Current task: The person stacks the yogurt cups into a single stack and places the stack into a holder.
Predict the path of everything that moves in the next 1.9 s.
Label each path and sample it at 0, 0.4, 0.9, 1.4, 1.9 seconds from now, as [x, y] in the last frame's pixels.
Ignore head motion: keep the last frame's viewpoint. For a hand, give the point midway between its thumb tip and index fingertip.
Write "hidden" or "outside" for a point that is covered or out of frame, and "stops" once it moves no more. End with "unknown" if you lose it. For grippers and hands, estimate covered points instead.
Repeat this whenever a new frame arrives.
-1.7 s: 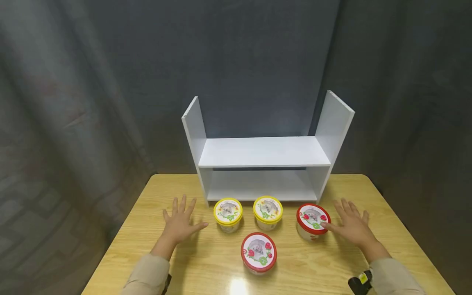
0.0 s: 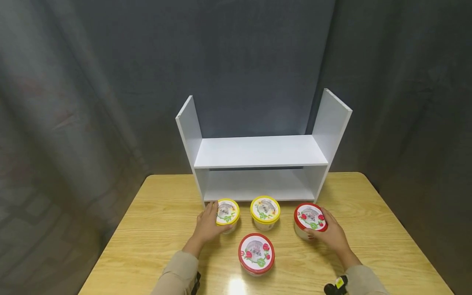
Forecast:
yellow-lidded yogurt cup: [226, 216] [227, 215] [225, 213] [235, 205] [258, 191]
left hand: [226, 215] [225, 215] [224, 213] [233, 204] [255, 189]

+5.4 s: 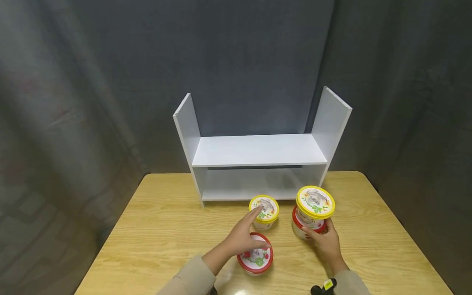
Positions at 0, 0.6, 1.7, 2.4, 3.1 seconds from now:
red-lidded yogurt cup: [255, 254] [255, 254] [255, 255] [260, 244] [278, 211]
left hand: [270, 227] [257, 246] [255, 257] [259, 241] [277, 208]

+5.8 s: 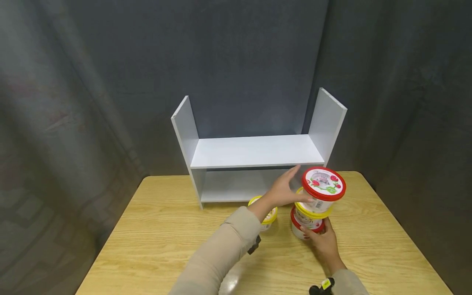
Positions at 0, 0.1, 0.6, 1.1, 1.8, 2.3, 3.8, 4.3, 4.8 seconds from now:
yellow-lidded yogurt cup: [265, 216] [265, 216] [265, 216] [265, 216] [263, 213] [263, 213] [270, 201] [274, 191] [277, 174]
left hand: [311, 183] [306, 184] [285, 195] [270, 207] [263, 213] [262, 212] [268, 197] [272, 186] [275, 169]

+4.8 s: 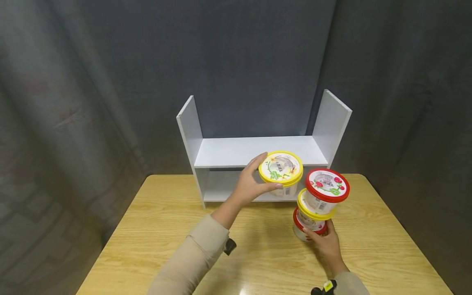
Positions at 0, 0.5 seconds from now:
yellow-lidded yogurt cup: [280, 174] [300, 161]
left hand: [278, 169] [298, 154]

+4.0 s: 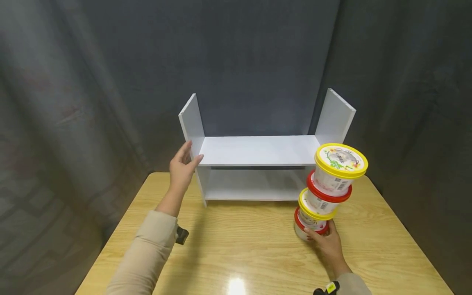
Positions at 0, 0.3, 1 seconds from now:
left hand: [197, 148] [186, 144] [190, 140]

